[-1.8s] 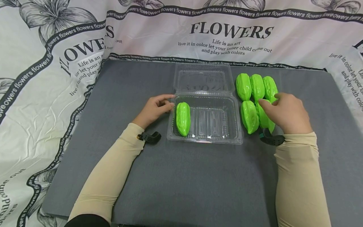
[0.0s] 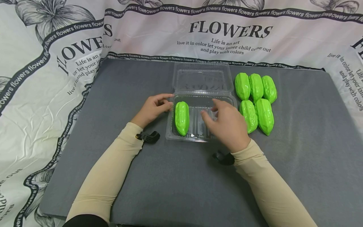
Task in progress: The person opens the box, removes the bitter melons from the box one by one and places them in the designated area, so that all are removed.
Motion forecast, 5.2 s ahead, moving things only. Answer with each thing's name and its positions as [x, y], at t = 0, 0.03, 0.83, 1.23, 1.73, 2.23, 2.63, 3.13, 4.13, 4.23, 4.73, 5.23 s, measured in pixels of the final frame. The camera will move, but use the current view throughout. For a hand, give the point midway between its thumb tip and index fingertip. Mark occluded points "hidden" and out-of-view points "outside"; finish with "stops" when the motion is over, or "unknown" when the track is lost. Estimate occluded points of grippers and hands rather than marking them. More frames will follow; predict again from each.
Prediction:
green bitter melon: [182, 118] [182, 118] [182, 118] [182, 118] [181, 117] [182, 116] [183, 116] [186, 115] [204, 113] [207, 113] [222, 112] [233, 113]
right hand: [210, 106] [208, 107] [193, 117] [184, 115] [182, 119] [184, 119] [186, 119] [189, 120] [210, 112] [213, 112] [226, 118] [238, 114]

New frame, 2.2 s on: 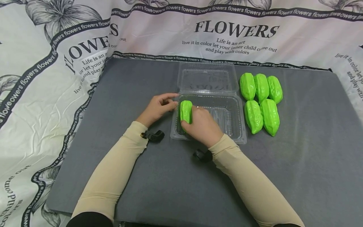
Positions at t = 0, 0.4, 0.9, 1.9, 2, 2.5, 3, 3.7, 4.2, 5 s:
green bitter melon: [187, 116] [188, 115] [191, 115] [209, 113] [212, 113] [227, 112] [238, 114] [266, 110] [283, 108] [294, 114]
right hand: [189, 119] [191, 119] [194, 120] [215, 112] [219, 112] [231, 118] [244, 114] [270, 110] [288, 107] [298, 114]

